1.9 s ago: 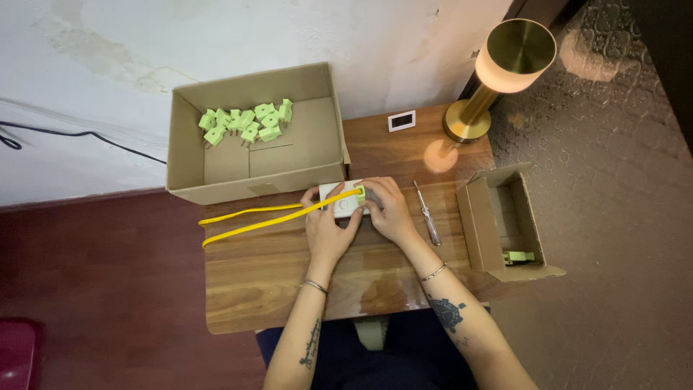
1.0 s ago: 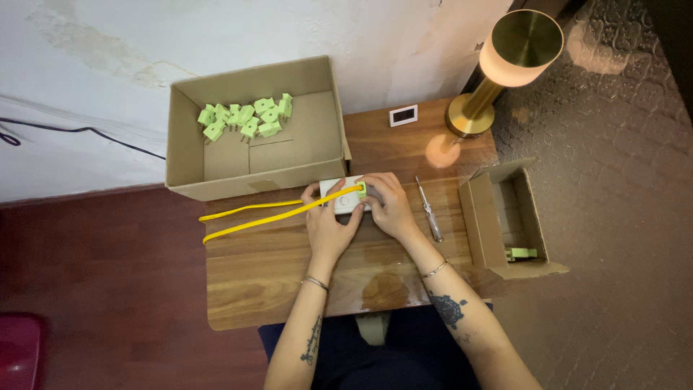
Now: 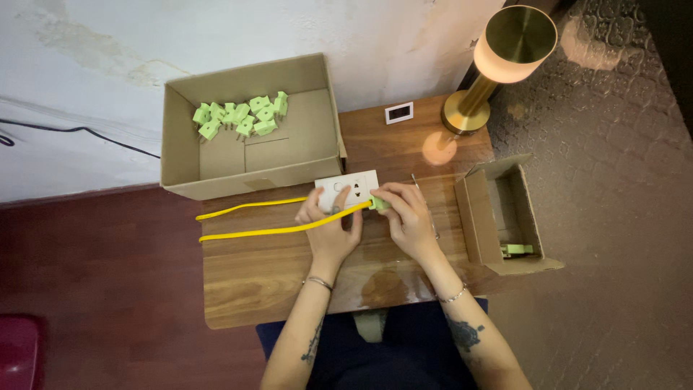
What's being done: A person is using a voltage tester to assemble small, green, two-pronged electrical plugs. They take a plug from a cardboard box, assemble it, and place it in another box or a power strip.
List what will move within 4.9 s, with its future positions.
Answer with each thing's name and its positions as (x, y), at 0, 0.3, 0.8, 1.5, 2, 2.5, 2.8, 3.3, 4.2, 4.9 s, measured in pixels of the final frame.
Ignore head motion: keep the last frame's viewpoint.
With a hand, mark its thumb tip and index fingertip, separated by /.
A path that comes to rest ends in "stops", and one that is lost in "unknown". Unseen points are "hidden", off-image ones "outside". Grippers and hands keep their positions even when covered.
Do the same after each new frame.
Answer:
green two-pronged plug on yellow cord: (379, 203) (388, 212) (387, 227) stops
clear-handled voltage tester screwdriver: (416, 184) (416, 184) (416, 184) (421, 208) (414, 210) (369, 210) (366, 208) (360, 206) (317, 204) (349, 204)
left hand: (360, 210)/(350, 189) (384, 239)/(381, 237) (381, 238)/(382, 223) (394, 236)/(385, 223) stops
right hand: (378, 207)/(373, 194) (387, 220)/(388, 210) (388, 235)/(389, 229) (422, 220)/(436, 222) (422, 213)/(436, 212) (402, 210)/(412, 207) (395, 211)/(411, 207) (385, 211)/(407, 209) (390, 224)/(376, 218) (389, 221)/(395, 211)

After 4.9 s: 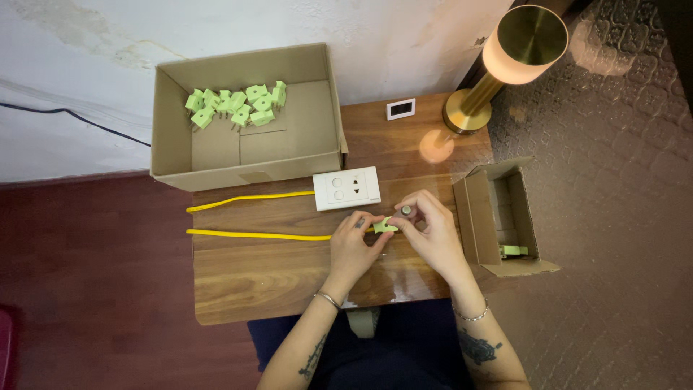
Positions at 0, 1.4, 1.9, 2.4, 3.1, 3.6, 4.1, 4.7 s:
right hand: (390, 219)/(397, 209) (378, 232)/(385, 213) (398, 214)/(377, 200) (383, 225)/(387, 213) (393, 218)/(380, 214) (384, 227)/(387, 213) (385, 222)/(381, 193) (394, 216)/(381, 207)

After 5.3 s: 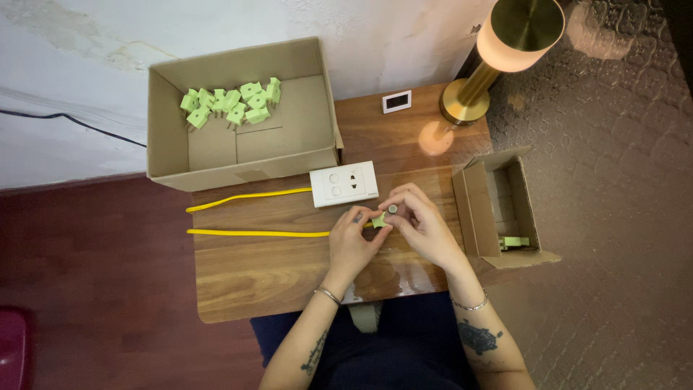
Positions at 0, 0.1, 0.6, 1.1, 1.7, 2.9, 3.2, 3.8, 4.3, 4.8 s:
clear-handled voltage tester screwdriver: (391, 211) (392, 208) (392, 215) (391, 207) (391, 214) (388, 210) (387, 209) (390, 207) (399, 207) (423, 186)
right hand: (383, 220)/(383, 209) (390, 212)/(381, 201) (379, 223)/(383, 211) (391, 208)/(377, 198) (376, 222)/(382, 210) (388, 214)/(380, 207) (386, 216)/(380, 192) (385, 211)/(381, 200) (395, 210)/(392, 198) (423, 199)/(426, 201)

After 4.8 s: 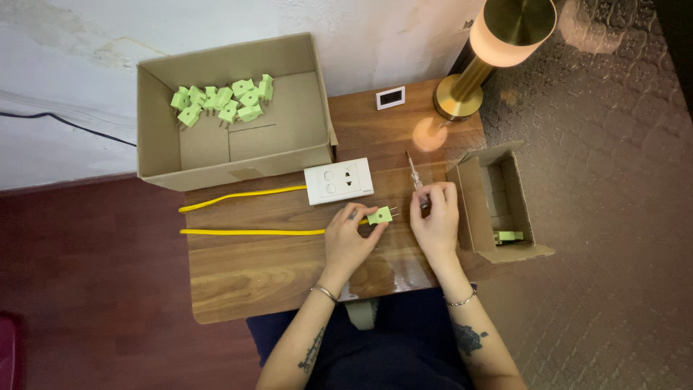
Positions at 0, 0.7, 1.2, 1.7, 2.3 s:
green two-pronged plug on yellow cord: (380, 216) (381, 217) (382, 217) (381, 229) (380, 226)
left hand: (385, 226)/(377, 213) (384, 227)/(377, 211) (382, 228)/(376, 212) (380, 243)/(377, 224) (374, 240)/(375, 220)
right hand: (417, 195)/(421, 197) (411, 208)/(399, 203) (410, 202)/(396, 202) (402, 209)/(393, 205) (381, 234)/(381, 219)

